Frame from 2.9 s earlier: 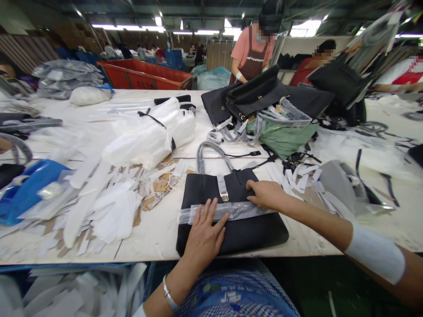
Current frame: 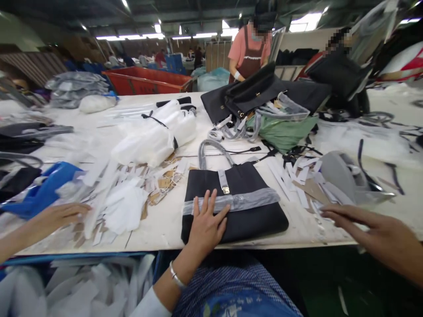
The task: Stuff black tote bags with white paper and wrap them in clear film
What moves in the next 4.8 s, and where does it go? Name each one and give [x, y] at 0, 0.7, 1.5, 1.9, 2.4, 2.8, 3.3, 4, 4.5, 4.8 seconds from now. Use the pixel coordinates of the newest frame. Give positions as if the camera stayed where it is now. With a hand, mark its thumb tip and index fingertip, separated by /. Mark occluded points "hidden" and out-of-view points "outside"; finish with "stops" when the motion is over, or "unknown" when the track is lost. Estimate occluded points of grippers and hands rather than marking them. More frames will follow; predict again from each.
black tote bag with clear film band: [233, 203] [233, 203] [233, 203] [233, 203] [233, 203] [233, 203] [232, 206] [231, 215] [231, 215] [229, 210]
left hand: [226, 219]/[230, 206] [225, 220]/[228, 207] [223, 221]/[228, 210] [223, 220]/[229, 210] [221, 218]/[227, 208] [226, 222]/[226, 202] [196, 213]/[193, 198] [213, 216]/[218, 200] [218, 219]/[220, 205] [202, 199]/[206, 187]

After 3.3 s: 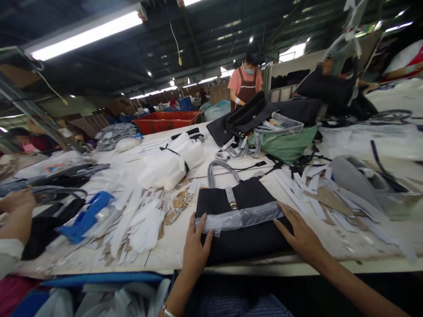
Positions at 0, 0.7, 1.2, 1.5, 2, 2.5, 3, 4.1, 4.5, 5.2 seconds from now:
black tote bag with clear film band: [241, 220] [240, 229] [240, 229] [238, 225] [234, 211] [236, 216] [235, 219] [245, 224] stops
left hand: [207, 230]/[203, 215] [222, 230]/[224, 214] [228, 233]/[228, 219] [209, 213]/[213, 202] [201, 183]/[209, 187] [215, 165]/[213, 161] [221, 166]/[222, 167] outside outside unknown
right hand: [278, 220]/[280, 202] [245, 222]/[234, 209] [215, 191]/[215, 191] [216, 193]/[214, 183] [219, 186]/[217, 179] [219, 194]/[211, 192] [220, 191]/[213, 188] [210, 201]/[206, 198] [215, 205]/[206, 198] [228, 228]/[214, 220]

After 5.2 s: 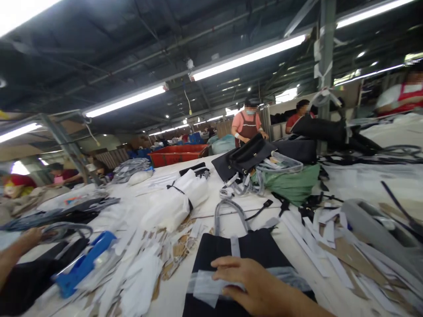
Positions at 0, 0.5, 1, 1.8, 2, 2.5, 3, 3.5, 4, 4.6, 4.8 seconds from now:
black tote bag with clear film band: [245, 277] [245, 277] [245, 277] [252, 287] [250, 288] [250, 285] [247, 284] [245, 285] [244, 287] [250, 283] [249, 286]
white foam paper sheet: hidden [187, 240] [347, 231] [282, 232] [286, 252] [284, 243] [285, 250] [285, 259] [289, 271] [291, 262] [296, 275]
right hand: [224, 296]/[210, 282] [223, 299]/[212, 275] [304, 243]/[303, 245] [283, 238]/[286, 242] [288, 264]/[293, 265] [285, 243]/[298, 250] [293, 253]/[300, 260] [313, 305]/[308, 316] outside [275, 240]/[272, 244] [276, 254]/[279, 259]

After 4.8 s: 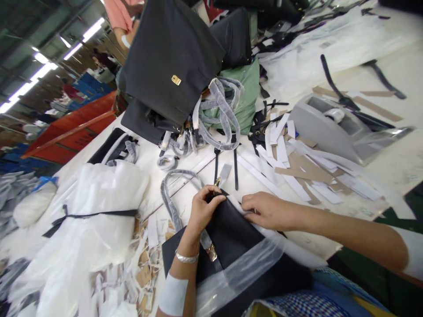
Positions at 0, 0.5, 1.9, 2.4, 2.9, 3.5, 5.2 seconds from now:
black tote bag with clear film band: [231, 264] [231, 269] [234, 269] [230, 266] [226, 266] [218, 300] outside
white foam paper sheet: [271, 231] [269, 228] [263, 237] [258, 233] [260, 234] [258, 242] hidden
left hand: [223, 195]/[220, 193] [252, 218]/[254, 204] [266, 249]/[266, 231] [272, 265]/[273, 248] [259, 220]/[260, 222] [246, 223]/[244, 214] outside
right hand: [245, 216]/[250, 221] [305, 260]/[289, 244] unknown

